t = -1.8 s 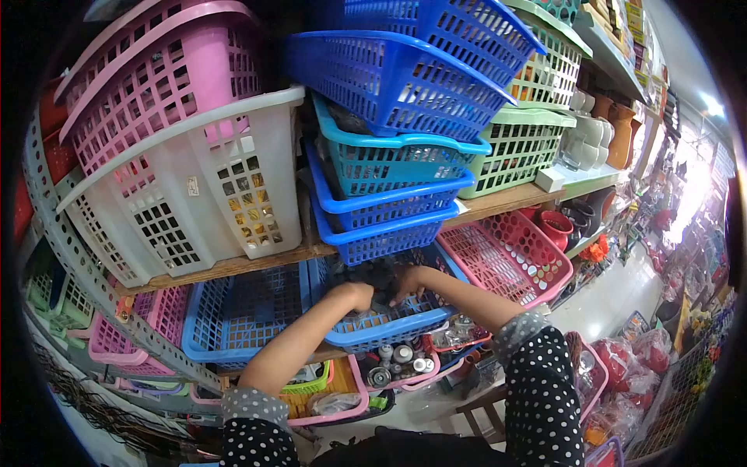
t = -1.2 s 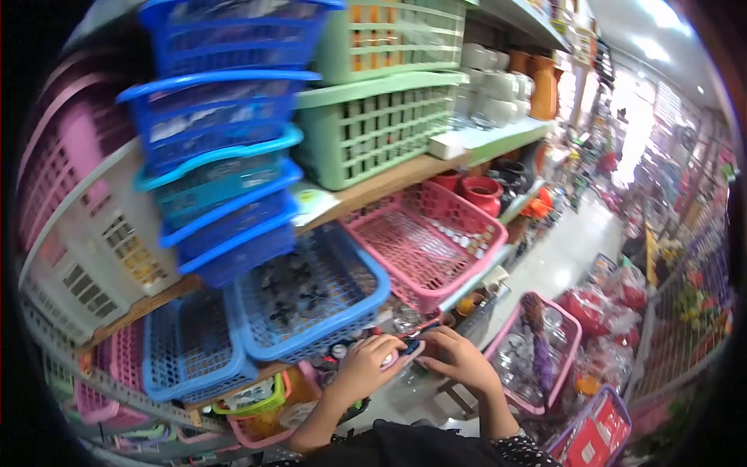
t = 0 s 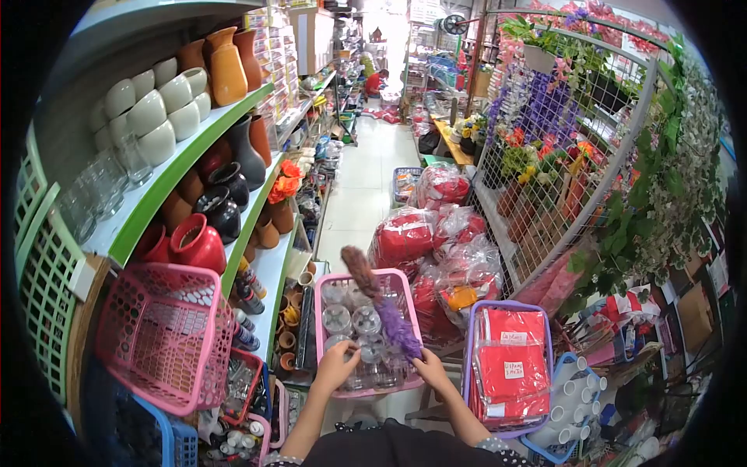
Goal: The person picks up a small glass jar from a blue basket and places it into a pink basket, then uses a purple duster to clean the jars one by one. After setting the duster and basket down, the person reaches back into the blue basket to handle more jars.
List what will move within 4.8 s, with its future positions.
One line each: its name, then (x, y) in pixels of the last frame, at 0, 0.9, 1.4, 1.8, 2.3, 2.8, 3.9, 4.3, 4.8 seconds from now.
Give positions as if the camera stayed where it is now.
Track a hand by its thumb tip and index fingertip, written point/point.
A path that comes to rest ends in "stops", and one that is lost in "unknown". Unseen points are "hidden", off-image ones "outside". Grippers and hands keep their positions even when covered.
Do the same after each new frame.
purple and brown feather duster: (383, 307) (447, 286) (417, 262) (395, 258) (384, 310) (396, 309) (392, 320) (379, 317) (419, 256)
clear round jar with silver lid: hidden (365, 287) (378, 340) (365, 341) (350, 306) (361, 305) (354, 307) (347, 308) (385, 332)
left hand: (360, 354)/(356, 350) (373, 303)/(352, 277) (383, 359)/(370, 317) (350, 349)/(359, 342) (344, 307)/(348, 297) (355, 307)/(358, 294) (352, 307)/(353, 295) (344, 307)/(346, 293) (368, 348)/(381, 334)
right hand: (412, 361)/(412, 353) (449, 361)/(451, 358) (393, 338)/(405, 336) (387, 338)/(396, 331) (422, 379)/(424, 365) (433, 376)/(437, 367) (438, 386)/(440, 373) (430, 381)/(432, 370) (403, 317)/(402, 323)

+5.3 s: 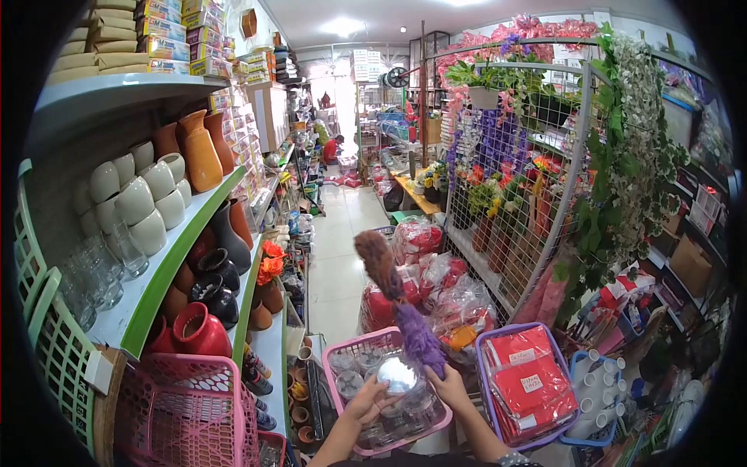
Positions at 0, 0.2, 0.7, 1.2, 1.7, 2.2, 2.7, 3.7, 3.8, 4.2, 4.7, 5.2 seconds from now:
purple and brown feather duster: (402, 306) (376, 364) (400, 363) (408, 362) (396, 374) (385, 388) (399, 365) (395, 371) (414, 354) (398, 361) (392, 373) (388, 380)
clear round jar with silver lid: (397, 376) (380, 354) (369, 362) (363, 361) (360, 364) (356, 357) (359, 356) (354, 360) (364, 358) (363, 355) (360, 349) (363, 345)
left hand: (387, 384)/(392, 371) (367, 370)/(367, 356) (363, 364)/(365, 350) (359, 365)/(358, 350) (359, 367)/(358, 352) (364, 366)/(358, 349) (370, 364)/(360, 352) (369, 370)/(359, 347) (370, 367)/(361, 348) (349, 351)/(365, 344) (343, 351)/(354, 343) (345, 350)/(362, 346)
right hand: (427, 368)/(430, 369) (437, 403)/(438, 397) (451, 412)/(456, 408) (455, 410)/(461, 407) (455, 415)/(459, 412) (451, 425)/(450, 411) (457, 415)/(459, 402) (460, 413)/(461, 402) (461, 411)/(464, 403) (454, 411)/(456, 400) (458, 410)/(458, 393) (461, 409)/(457, 393)

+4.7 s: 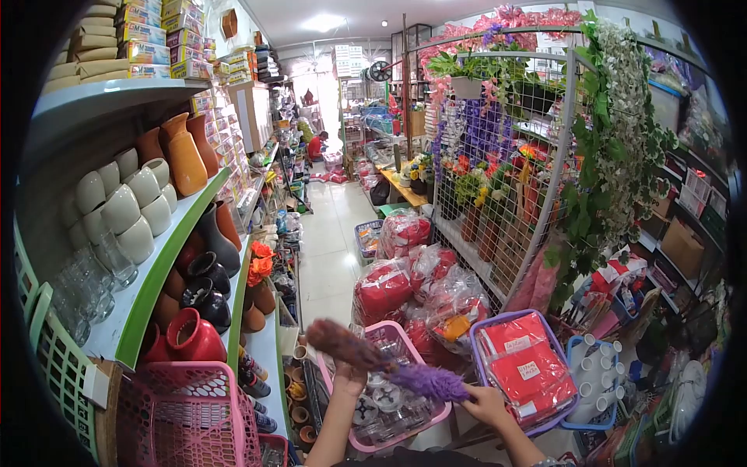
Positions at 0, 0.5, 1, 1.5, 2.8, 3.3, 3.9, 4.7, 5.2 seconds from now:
purple and brown feather duster: (388, 368) (383, 375) (385, 371) (405, 337) (375, 368) stops
clear round jar with silver lid: (354, 346) (356, 341) (361, 340) (368, 344) (350, 404) (373, 430) outside hidden hidden
left hand: (337, 348)/(348, 340) (339, 347)/(355, 342) (346, 346)/(367, 337) (352, 346)/(364, 339) (344, 409)/(345, 404) (366, 438)/(367, 433) outside unknown
right hand: (457, 401)/(455, 385) (459, 400)/(454, 384) (460, 394)/(456, 376) (456, 385)/(459, 371) (414, 406)/(415, 390) (406, 413)/(401, 403) outside unknown

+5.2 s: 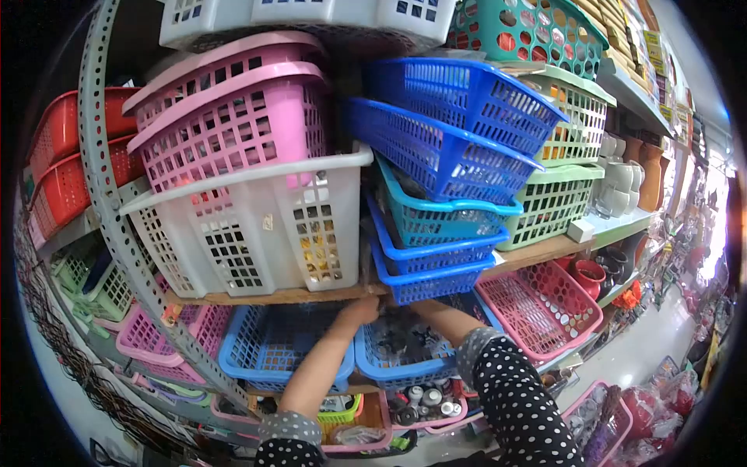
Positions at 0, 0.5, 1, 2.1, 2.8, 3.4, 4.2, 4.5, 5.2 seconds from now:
purple and brown feather duster: (603, 425) (603, 425) (603, 425) (634, 435) (637, 413) (618, 419) (621, 418) (654, 411) (663, 394)
clear round jar with silver lid: hidden hidden hidden (574, 427) (612, 403) (626, 392) (623, 399) (623, 394) (621, 421)
left hand: (375, 307)/(381, 297) (456, 364)/(456, 338) (553, 436)/(559, 425) (570, 435)/(575, 417) (607, 397)/(606, 397) (616, 388)/(618, 387) (614, 392)/(617, 392) (618, 398)/(618, 391) (614, 422)/(616, 423)
right hand: (401, 325)/(400, 299) (466, 378)/(466, 343) (587, 446)/(600, 429) outside (610, 460)/(617, 456) outside/(613, 462) outside/(615, 460) (624, 450)/(628, 450) (633, 426)/(631, 431)

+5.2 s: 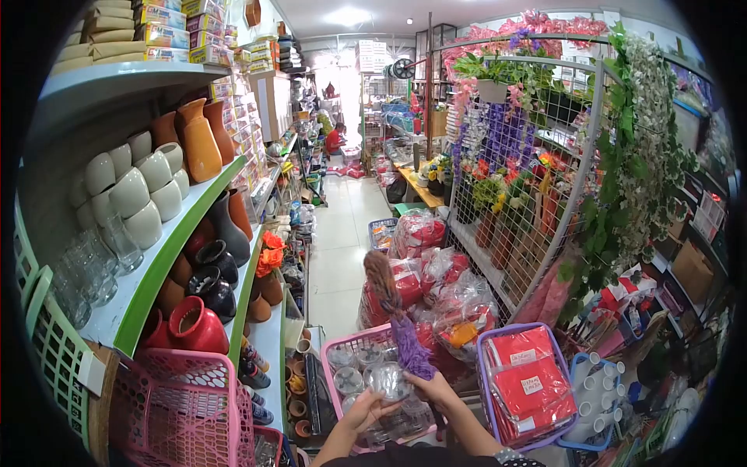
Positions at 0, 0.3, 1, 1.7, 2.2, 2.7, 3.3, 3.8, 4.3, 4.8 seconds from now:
purple and brown feather duster: (398, 318) (384, 376) (416, 384) (418, 392) (488, 351) (447, 394) (444, 396) (420, 409) (427, 395) (424, 390)
clear round jar with silver lid: (388, 383) (369, 371) (369, 380) (386, 394) (399, 394) (389, 387) (385, 387) (368, 396) (370, 391) (365, 389)
left hand: (382, 392)/(387, 381) (360, 379)/(364, 370) (366, 382)/(367, 370) (380, 395)/(381, 384) (403, 401)/(399, 388) (399, 396)/(389, 385) (394, 397)/(383, 388) (380, 399)/(371, 383) (382, 402)/(372, 381) (360, 395)/(367, 381)
right hand: (407, 374)/(412, 374) (440, 407)/(434, 396) (467, 419)/(463, 404) (475, 425)/(469, 408) (506, 411)/(506, 394) (492, 438)/(490, 418) (496, 439)/(492, 418) (485, 441)/(478, 422) (481, 435)/(480, 416) (474, 435)/(470, 417)

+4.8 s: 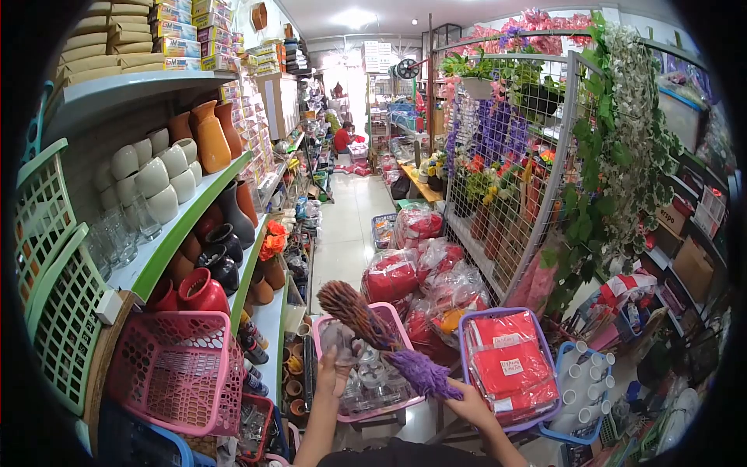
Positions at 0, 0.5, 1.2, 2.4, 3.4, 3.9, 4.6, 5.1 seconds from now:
purple and brown feather duster: (391, 349) (364, 380) (370, 368) (379, 313) (350, 347) stops
clear round jar with silver lid: (337, 343) (333, 364) (340, 356) (321, 341) (333, 403) (252, 459) hidden hidden
left hand: (333, 347)/(340, 337) (333, 355)/(338, 343) (329, 345)/(346, 339) (323, 346)/(321, 341) (324, 410)/(329, 407) outside/(248, 461) unknown
right hand: (438, 400)/(436, 382) (439, 398)/(433, 383) (432, 384)/(428, 370) (411, 352)/(410, 337) (371, 380)/(370, 369) (256, 440)/(249, 439) unknown

